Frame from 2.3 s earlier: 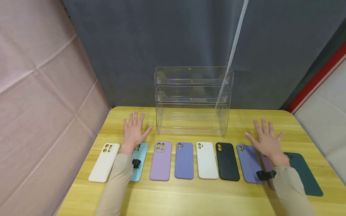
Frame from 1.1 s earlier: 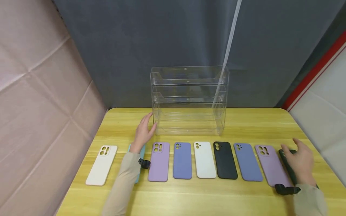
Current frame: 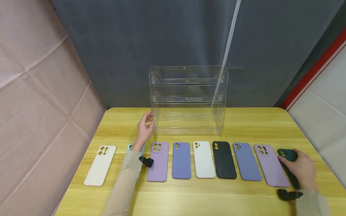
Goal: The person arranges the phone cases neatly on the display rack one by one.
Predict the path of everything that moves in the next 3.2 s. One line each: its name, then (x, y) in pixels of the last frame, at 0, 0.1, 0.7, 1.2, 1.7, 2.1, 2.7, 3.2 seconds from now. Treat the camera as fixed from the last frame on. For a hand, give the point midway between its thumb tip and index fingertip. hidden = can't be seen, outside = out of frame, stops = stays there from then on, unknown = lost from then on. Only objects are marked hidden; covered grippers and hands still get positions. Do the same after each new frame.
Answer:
dark green phone case: (296, 169) (296, 169) (296, 169) (296, 159) (286, 146) (275, 137) (262, 125) (248, 117)
right hand: (291, 154) (290, 154) (292, 155) (293, 145) (285, 131) (274, 122) (262, 111) (249, 103)

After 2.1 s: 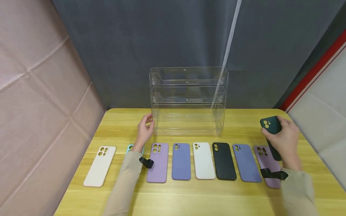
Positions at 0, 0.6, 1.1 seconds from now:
dark green phone case: (275, 138) (262, 126) (248, 118)
right hand: (274, 123) (262, 112) (249, 104)

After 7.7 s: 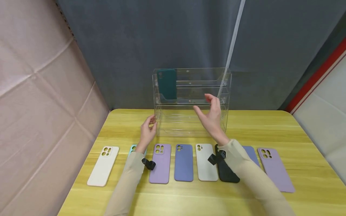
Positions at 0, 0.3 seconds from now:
right hand: (200, 100) (207, 107)

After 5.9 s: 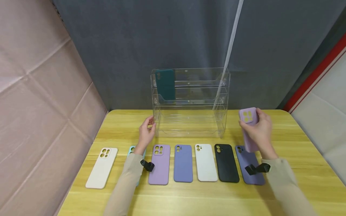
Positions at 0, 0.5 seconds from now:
lilac phone case: (251, 129) (241, 122)
right hand: (251, 116) (241, 109)

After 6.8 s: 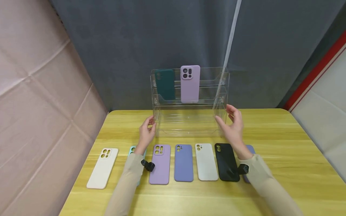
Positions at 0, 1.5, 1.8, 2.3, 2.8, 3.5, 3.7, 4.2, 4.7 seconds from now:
periwinkle blue phone case: (250, 164) (250, 164) (250, 164) (250, 164) (251, 159) (248, 141) (246, 136) (242, 124) (235, 112)
right hand: (222, 112) (248, 151) (248, 152) (249, 153) (251, 147) (248, 130) (247, 124) (243, 112) (235, 99)

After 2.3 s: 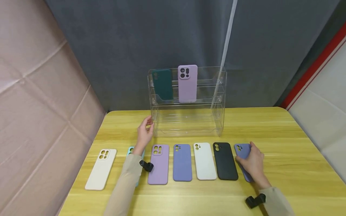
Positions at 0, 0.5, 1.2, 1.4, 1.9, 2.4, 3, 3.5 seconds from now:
periwinkle blue phone case: (248, 163) (249, 157) (245, 140) (244, 134) (239, 123) (232, 111) (220, 90) (214, 76)
right hand: (247, 151) (249, 145) (246, 128) (244, 123) (240, 111) (232, 99) (221, 76) (216, 62)

